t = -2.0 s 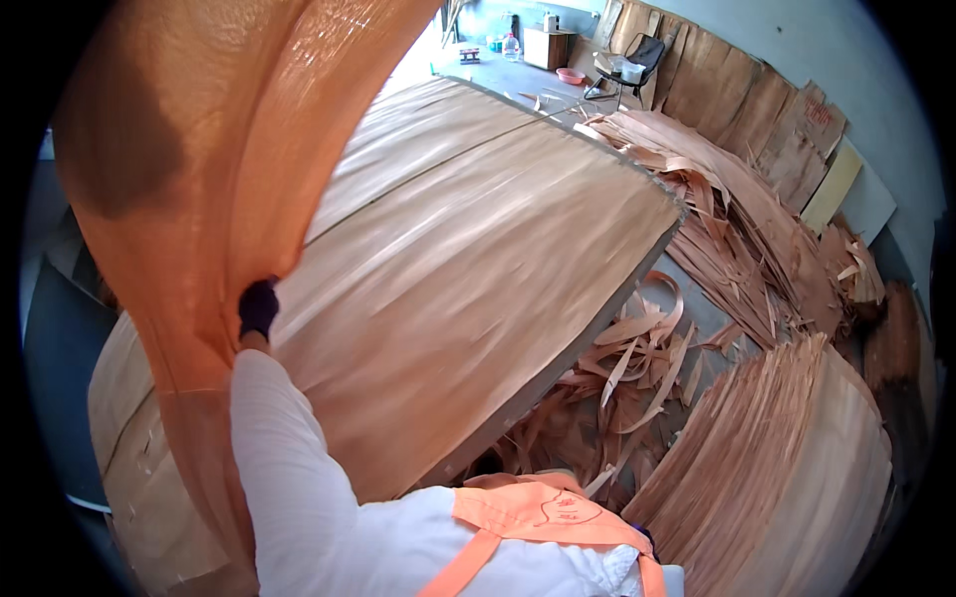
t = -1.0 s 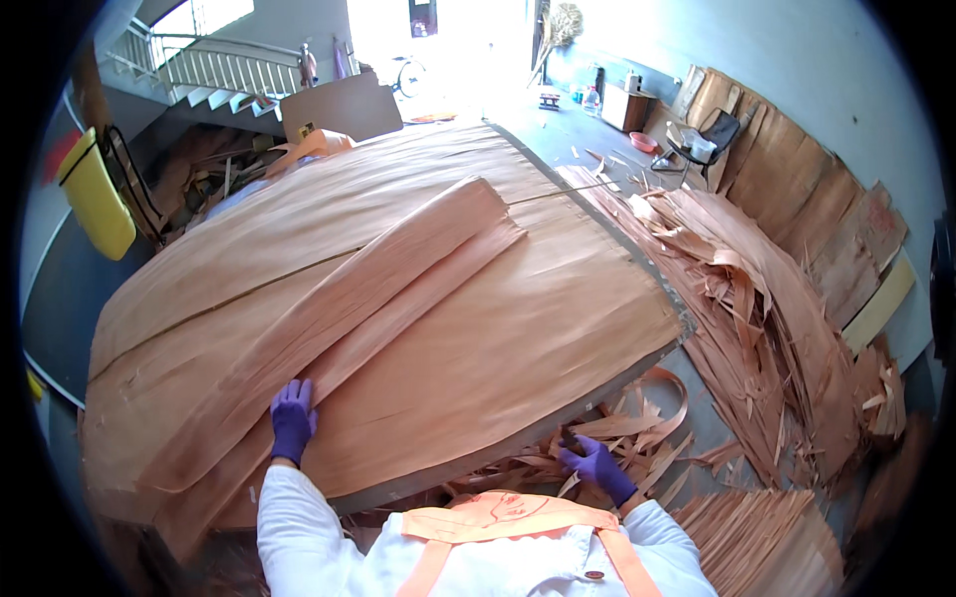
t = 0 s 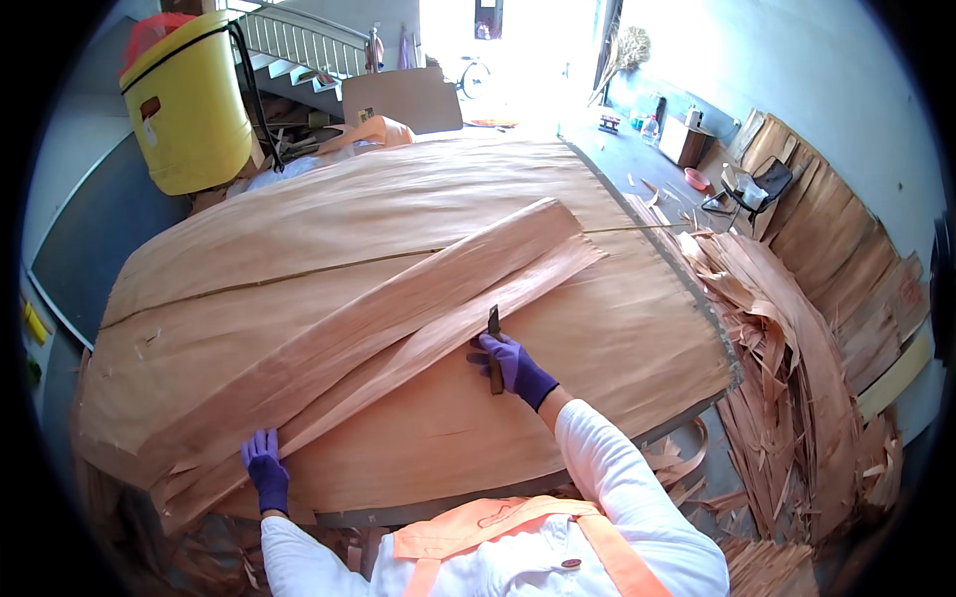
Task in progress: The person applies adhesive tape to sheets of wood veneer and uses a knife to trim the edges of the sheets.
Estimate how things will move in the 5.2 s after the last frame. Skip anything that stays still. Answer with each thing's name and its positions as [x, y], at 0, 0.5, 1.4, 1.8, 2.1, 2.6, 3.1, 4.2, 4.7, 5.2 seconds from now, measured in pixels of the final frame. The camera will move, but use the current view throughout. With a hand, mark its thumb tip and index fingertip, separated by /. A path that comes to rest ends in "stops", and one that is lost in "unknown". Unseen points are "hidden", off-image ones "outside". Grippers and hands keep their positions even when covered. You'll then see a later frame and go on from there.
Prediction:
reddish wood veneer sheet: [381, 336] [387, 312] [475, 343] [475, 354] [476, 352] [490, 343] [496, 343] [416, 371] [400, 345] [444, 347]
knife with dark handle: [494, 351] [510, 292] [590, 404] [599, 401] [657, 371] [702, 344] [704, 334] [721, 333] [724, 321] [725, 335]
left hand: [279, 459]/[273, 431] [240, 407]/[242, 394] [292, 442]/[299, 420] [306, 449]/[317, 429] [304, 448]/[317, 430] [362, 457]/[357, 430] [470, 418]/[477, 407] [453, 445]/[441, 420] [347, 437]/[355, 428] [347, 431]/[350, 423]
right hand: [486, 334]/[482, 334] [501, 276]/[504, 277] [584, 388]/[584, 391] [596, 384]/[596, 387] [660, 353]/[657, 357] [699, 329]/[698, 326] [699, 320]/[702, 321] [713, 324]/[712, 328] [716, 315]/[714, 319] [713, 339]/[715, 336]

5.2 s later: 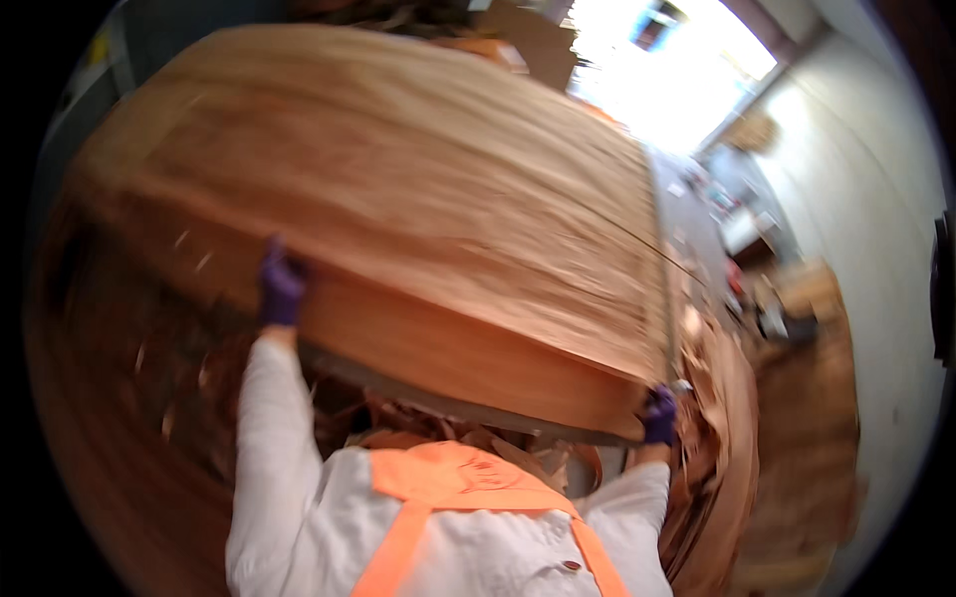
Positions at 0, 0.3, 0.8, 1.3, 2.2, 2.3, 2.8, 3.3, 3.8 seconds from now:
reddish wood veneer sheet: [411, 216] [432, 242] [433, 252] [431, 273] [427, 268] stops
knife with dark handle: [666, 393] [652, 402] [644, 405] [639, 422] stops
left hand: [280, 238]/[288, 233] [261, 247]/[253, 243] [245, 256]/[241, 254] [245, 292]/[246, 293] stops
right hand: [653, 389]/[656, 387] [639, 394]/[648, 389] [634, 395]/[643, 391] [630, 416]/[639, 412] [627, 414]/[632, 412] stops

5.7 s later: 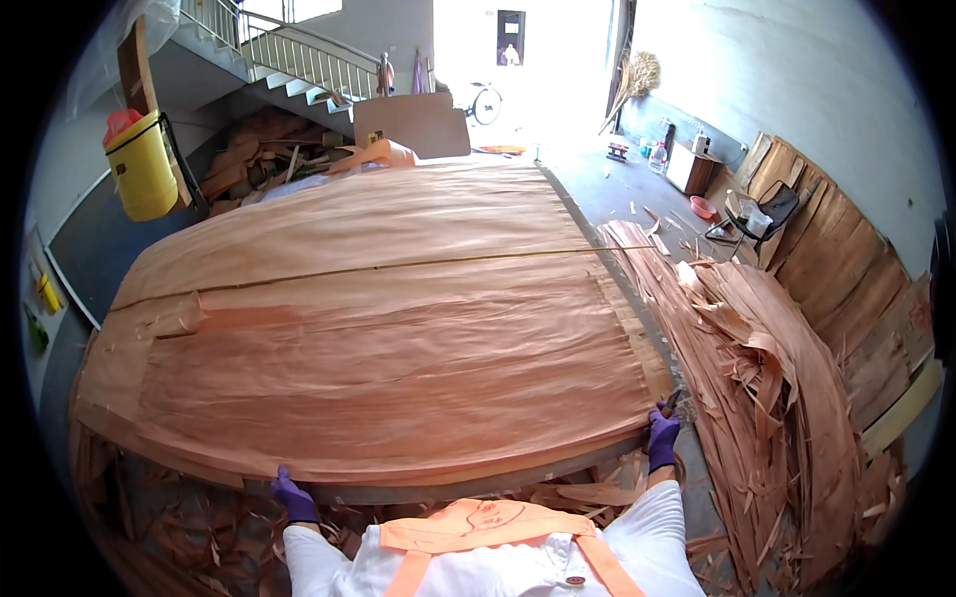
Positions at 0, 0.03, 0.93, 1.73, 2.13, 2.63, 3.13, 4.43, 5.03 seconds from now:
reddish wood veneer sheet: [397, 388] [399, 388] [413, 377] [424, 382] [430, 385] [433, 385] [431, 387] [390, 389] [389, 392]
knife with dark handle: [668, 406] [669, 406] [661, 392] [676, 413] [678, 415] [682, 414] [682, 413] [699, 396] [709, 395]
left hand: [278, 466]/[276, 463] [279, 465]/[277, 462] [266, 464]/[271, 458] [278, 471]/[276, 465] [290, 478]/[287, 463] [295, 475]/[296, 468] [291, 475]/[294, 467] [313, 480]/[317, 479] [295, 484]/[292, 483]
right hand: [652, 410]/[657, 403] [653, 410]/[658, 402] [650, 398]/[651, 395] [660, 412]/[666, 410] [663, 414]/[669, 415] [668, 412]/[674, 416] [668, 413]/[675, 415] [688, 395]/[693, 391] [694, 396]/[700, 392]

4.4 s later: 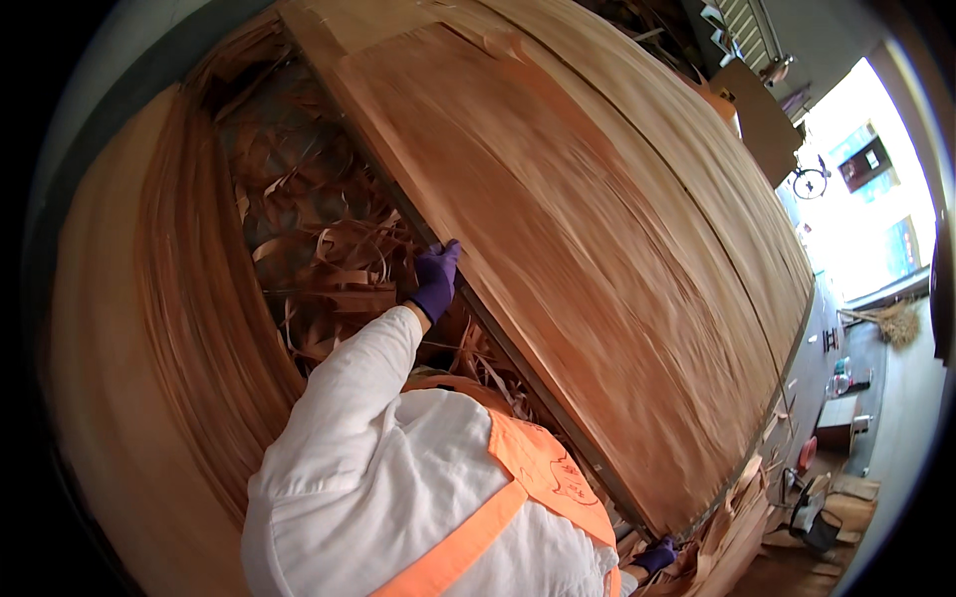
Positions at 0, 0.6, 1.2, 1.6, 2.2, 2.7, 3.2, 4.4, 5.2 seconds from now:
reddish wood veneer sheet: [560, 254] [558, 255] [547, 261] [570, 276] [556, 299] stops
knife with dark handle: [672, 545] [673, 552] [673, 545] [665, 545] [482, 231] [482, 235] [429, 159] [411, 144] [487, 214]
left hand: [458, 243]/[460, 244] [447, 229]/[443, 225] [468, 223]/[462, 199] [450, 226]/[453, 199] [443, 230]/[451, 209] [392, 128]/[391, 112] [381, 124]/[388, 114] [386, 129]/[393, 117] [422, 156]/[434, 142]
right hand: [672, 535]/[675, 537] [670, 540]/[674, 543] [667, 540]/[674, 542] [662, 530]/[663, 534] [472, 235]/[475, 236] [470, 239]/[475, 241] [424, 163]/[432, 162] [411, 143]/[413, 143] [480, 218]/[485, 218]

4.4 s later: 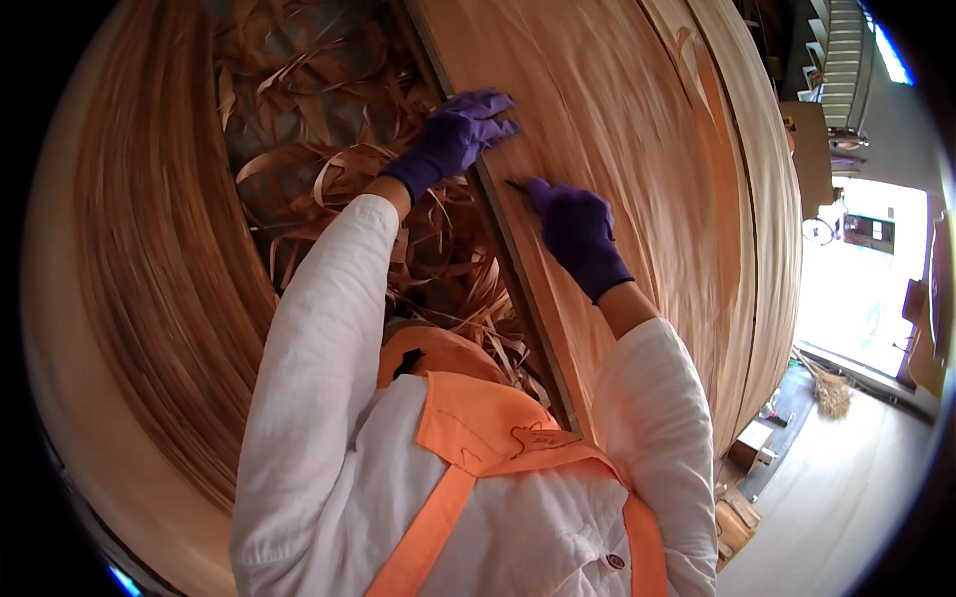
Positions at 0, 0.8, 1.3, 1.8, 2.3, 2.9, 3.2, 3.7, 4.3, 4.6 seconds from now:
knife with dark handle: [544, 201] [604, 324] [608, 373] [630, 478] [630, 477] [631, 515] [633, 531] [622, 512] [613, 480] [607, 442]
left hand: [496, 133]/[515, 122] [560, 241]/[583, 225] [547, 270]/[572, 252] [545, 248]/[566, 230] [622, 447]/[636, 446] [618, 444]/[633, 442] [620, 444]/[633, 444] [622, 448]/[635, 446] [584, 411]/[601, 406] [582, 408]/[600, 402]
right hand: [545, 202]/[546, 198] [593, 325]/[596, 326] [600, 365]/[599, 362] [626, 471]/[626, 467] [625, 473]/[624, 471] [629, 514]/[629, 509] [629, 531]/[630, 527] [617, 515]/[628, 509] [605, 485]/[616, 479] [597, 448]/[608, 441]

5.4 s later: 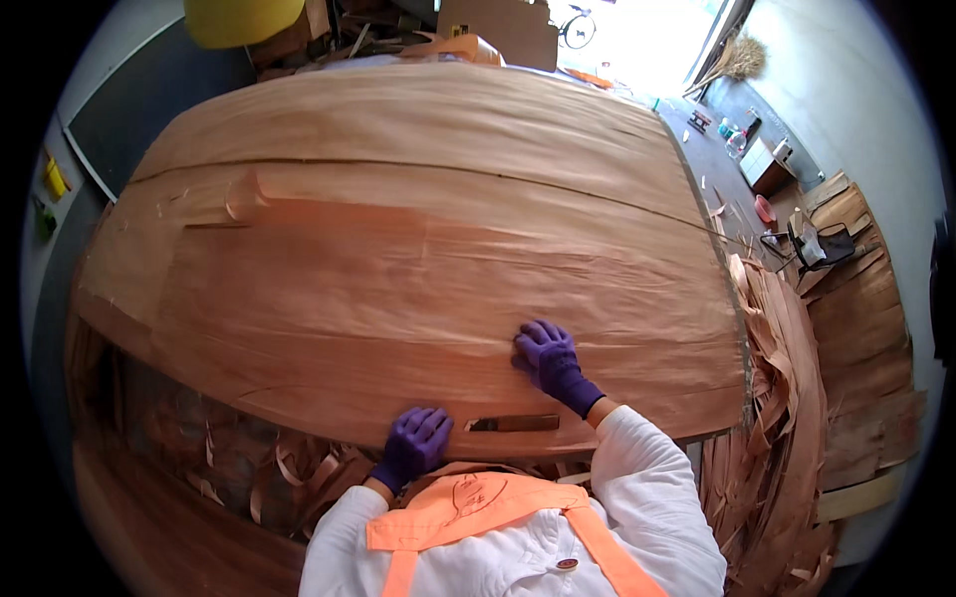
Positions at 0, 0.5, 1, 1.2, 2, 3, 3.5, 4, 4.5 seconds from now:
reddish wood veneer sheet: [441, 306] [455, 300] [415, 242] [403, 225] [403, 196] [346, 251] stops
white adhesive tape strip: hidden hidden hidden hidden hidden outside outside outside [234, 67]
left hand: [444, 438]/[449, 423] [448, 439]/[452, 423] [452, 432]/[457, 418] [448, 431]/[450, 417] [295, 197]/[286, 184] [149, 14]/[190, 15] outside [225, 24]/[234, 53] [262, 177]/[274, 204]
right hand: [516, 363]/[519, 340] [527, 339]/[531, 334] [537, 220]/[542, 219] [538, 179]/[539, 179] [521, 231]/[523, 202] [512, 290]/[511, 273] [523, 332]/[522, 316] [366, 212]/[362, 183] [159, 63]/[181, 60]

